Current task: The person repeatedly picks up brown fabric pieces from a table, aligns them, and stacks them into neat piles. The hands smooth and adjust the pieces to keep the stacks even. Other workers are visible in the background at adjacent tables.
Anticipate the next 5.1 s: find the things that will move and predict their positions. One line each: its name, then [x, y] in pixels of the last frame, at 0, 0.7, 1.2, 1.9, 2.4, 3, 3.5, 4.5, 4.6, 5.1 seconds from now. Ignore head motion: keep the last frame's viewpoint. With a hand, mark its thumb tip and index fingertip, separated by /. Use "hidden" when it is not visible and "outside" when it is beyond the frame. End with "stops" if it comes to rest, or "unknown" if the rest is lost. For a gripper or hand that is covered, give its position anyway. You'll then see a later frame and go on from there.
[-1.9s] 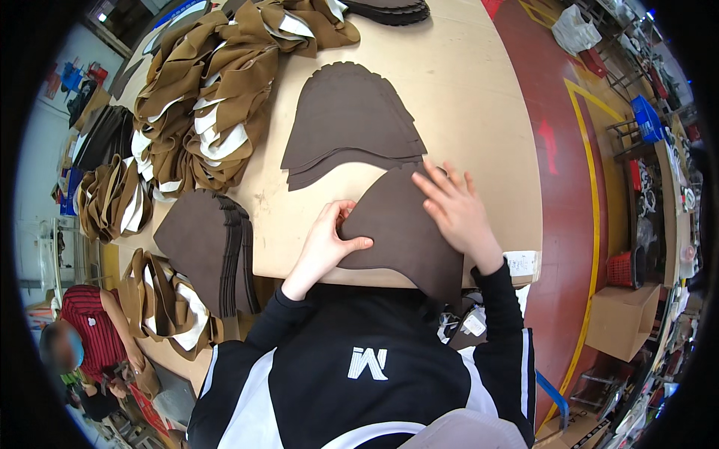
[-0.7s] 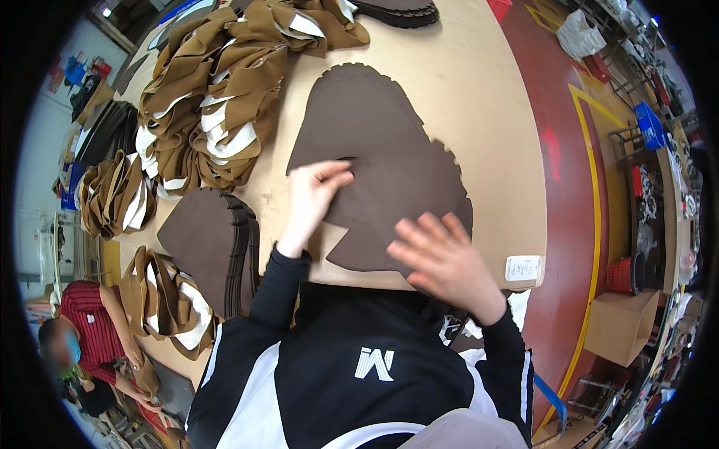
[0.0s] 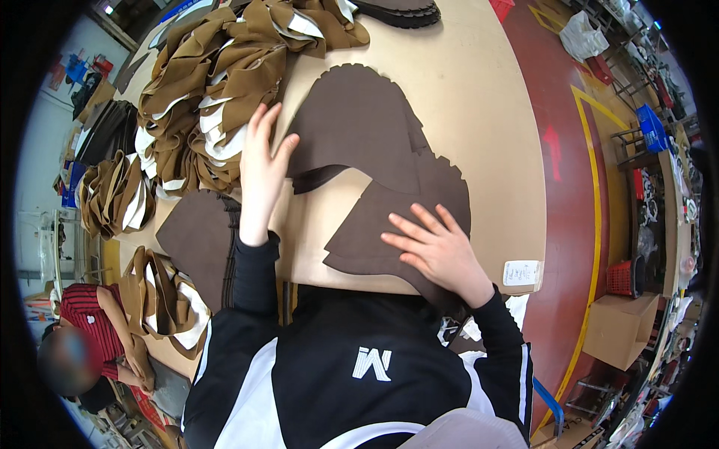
dark brown fabric piece: [355, 126] [321, 91] hidden hidden hidden hidden hidden hidden hidden hidden
dark brown fabric piece: [402, 224] [385, 138] [361, 117] [353, 111] hidden hidden hidden hidden hidden hidden
dark brown fabric piece: hidden [401, 245] [401, 245] [406, 225] [356, 109] stops
dark brown fabric piece: hidden hidden hidden hidden [412, 233] [386, 137] [370, 161] [413, 232] stops
left hand: [289, 130]/[277, 112] [316, 155]/[306, 120] [377, 159]/[394, 105] [349, 209]/[343, 199] [368, 249]/[358, 200] [327, 150]/[323, 127] [324, 178]/[314, 158] [354, 231]/[349, 213] stops
right hand: [403, 257]/[386, 234] [469, 250]/[474, 212] [382, 301]/[362, 275] [451, 208]/[447, 169] [418, 231]/[408, 204] [394, 291]/[375, 264] [443, 235]/[443, 202] [395, 321]/[378, 277] [414, 266]/[411, 213] [371, 327]/[361, 270]

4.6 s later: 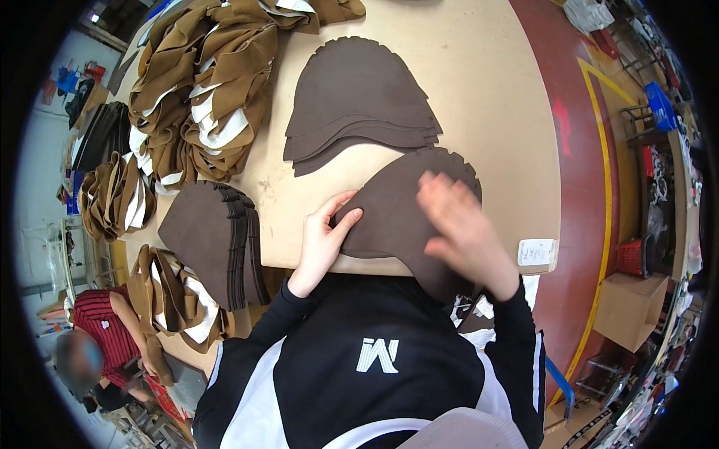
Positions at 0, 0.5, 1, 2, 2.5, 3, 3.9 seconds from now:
dark brown fabric piece: [416, 211] [421, 211] [417, 212] [420, 212] [422, 209] [458, 191] [624, 344]
left hand: [359, 212]/[354, 193] [359, 212]/[355, 193] [359, 211]/[355, 192] [358, 211]/[354, 191] [360, 208]/[357, 187] [358, 223]/[357, 211] [282, 169]/[286, 155]
right hand: [425, 248]/[420, 192] [382, 312]/[369, 253] [384, 252]/[386, 190] [480, 170]/[476, 145] [381, 310]/[372, 261] [496, 211]/[511, 181] [594, 365]/[601, 365]

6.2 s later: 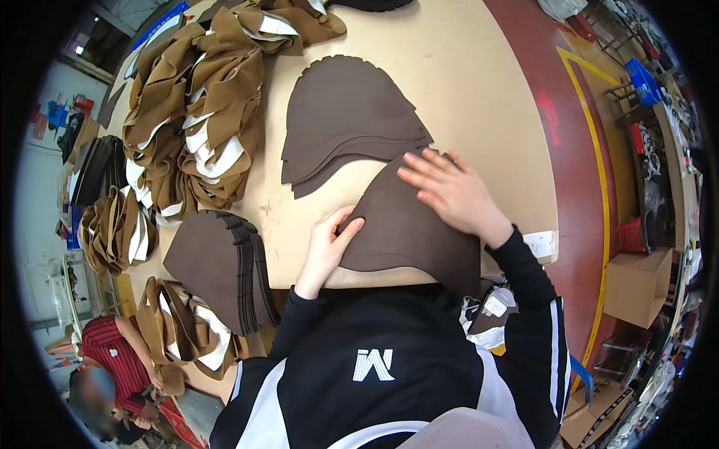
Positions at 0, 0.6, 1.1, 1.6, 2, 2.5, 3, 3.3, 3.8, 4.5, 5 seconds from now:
dark brown fabric piece: [416, 219] [356, 103] [348, 100] hidden hidden hidden hidden hidden hidden hidden hidden
dark brown fabric piece: hidden [422, 212] [418, 204] [349, 98] [349, 98] hidden hidden hidden hidden hidden hidden
dark brown fabric piece: hidden hidden hidden [416, 220] [400, 192] [352, 102] [352, 102] [352, 102] [352, 102] [352, 102] hidden
dark brown fabric piece: hidden hidden hidden hidden [383, 247] [421, 221] [414, 204] [414, 216] [412, 216] [414, 218] [353, 102]
left hand: [361, 222]/[358, 210] [328, 182]/[316, 143] [352, 206]/[348, 180] [369, 249]/[346, 198] [334, 191]/[325, 170] [379, 246]/[361, 204] [360, 196]/[356, 182] [358, 208]/[357, 202] [356, 208]/[355, 202] [359, 208]/[357, 200] [314, 161]/[292, 133]
right hand: [420, 195]/[403, 170] [403, 279]/[380, 259] [458, 166]/[445, 131] [423, 219]/[404, 198] [435, 212]/[413, 180] [429, 185]/[412, 161] [417, 243]/[396, 213] [409, 225]/[419, 166] [415, 228]/[408, 166] [429, 185]/[425, 146] [404, 283]/[380, 263]

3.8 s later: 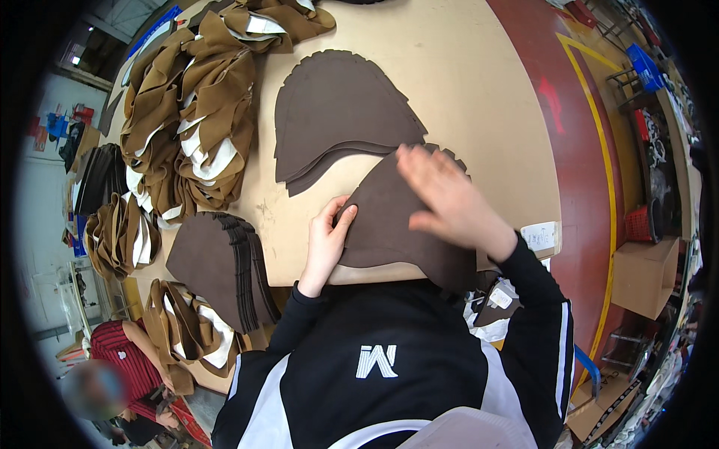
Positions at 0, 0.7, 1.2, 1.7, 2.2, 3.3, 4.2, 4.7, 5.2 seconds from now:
dark brown fabric piece: [410, 213] [413, 215] [346, 100] stops
left hand: [354, 207]/[353, 201] [356, 207]/[354, 198] [308, 161]/[285, 135] [366, 232]/[354, 202] [358, 226]/[346, 209] [351, 224]/[348, 213] [341, 216]/[349, 219] [339, 218]/[346, 220] [313, 205]/[343, 214]
right hand: [412, 226]/[402, 163] [427, 182]/[422, 142] [403, 282]/[377, 262] [441, 157]/[430, 126] [432, 187]/[426, 151] [397, 307]/[377, 261] [395, 320]/[358, 271] [415, 238]/[401, 193] [378, 282]/[355, 239]

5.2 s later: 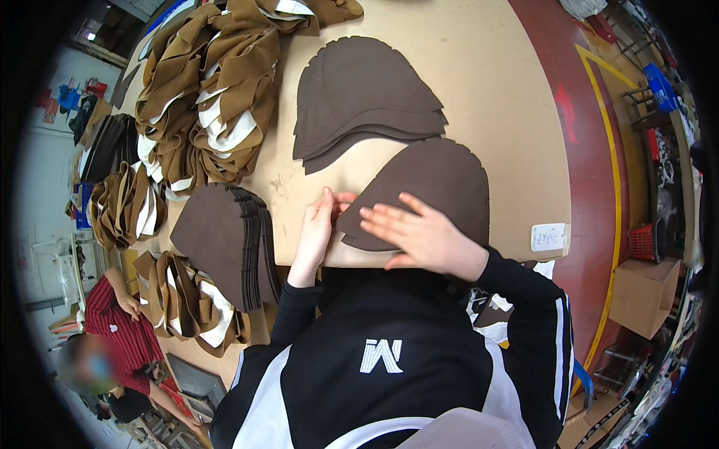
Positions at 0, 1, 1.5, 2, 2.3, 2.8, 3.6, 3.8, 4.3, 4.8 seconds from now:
dark brown fabric piece: [427, 196] [361, 76] [361, 76] hidden hidden hidden hidden hidden hidden hidden
dark brown fabric piece: hidden [427, 197] [428, 194] [358, 76] [358, 76] hidden hidden hidden hidden hidden
dark brown fabric piece: hidden hidden [377, 231] [377, 231] [428, 200] [373, 109] [348, 82] [348, 82] [348, 82] hidden
dark brown fabric piece: hidden hidden hidden hidden hidden [423, 206] [514, 240] [467, 214] [625, 186] [356, 85]
dark brown fabric piece: hidden hidden hidden hidden hidden hidden [420, 168] [389, 161] [531, 189] [473, 191]
left hand: [325, 187]/[354, 199] [360, 194]/[345, 162] [358, 195]/[358, 175] [366, 200]/[343, 163] [371, 210]/[362, 191] [320, 129]/[313, 119] [382, 218]/[386, 208] [340, 225]/[338, 216] [503, 157]/[508, 120] [307, 132]/[284, 118]
right hand: [386, 268]/[366, 223] [406, 278]/[387, 233] [471, 164]/[476, 118] [429, 247]/[413, 207] [471, 161]/[470, 123] [423, 269]/[407, 236] [588, 210]/[594, 181] [538, 188]/[534, 163] [512, 184]/[485, 179] [502, 213]/[514, 193]

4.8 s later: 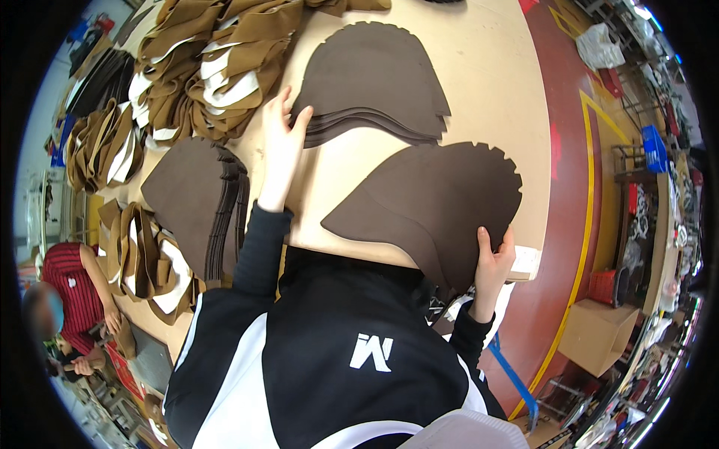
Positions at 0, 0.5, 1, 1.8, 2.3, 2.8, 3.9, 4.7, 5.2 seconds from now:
dark brown fabric piece: [455, 202] [399, 190] [398, 154] [384, 65] [384, 65] hidden hidden hidden hidden
dark brown fabric piece: [376, 222] [376, 222] [376, 222] [410, 203] [414, 111] [380, 72] hidden hidden hidden
dark brown fabric piece: hidden hidden hidden hidden [404, 213] [412, 207] [376, 67] hidden hidden
dark brown fabric piece: hidden hidden hidden hidden hidden hidden [405, 206] [377, 65] hidden
dark brown fabric piece: hidden hidden hidden hidden hidden hidden hidden [412, 208] [378, 67]
left hand: [307, 107]/[288, 88] [357, 205]/[353, 171] [351, 147]/[340, 116] [358, 199]/[352, 173] [340, 107]/[339, 90] [362, 214]/[353, 187] [351, 191]/[348, 176] [360, 210]/[353, 186] [317, 105]/[303, 74]
right hand: [481, 229]/[495, 212] [398, 247]/[395, 205] [476, 181]/[491, 147] [443, 177]/[449, 144] [395, 293]/[383, 256] [441, 170]/[437, 142] [451, 190]/[456, 156] [460, 165]/[463, 136] [395, 247]/[382, 222]

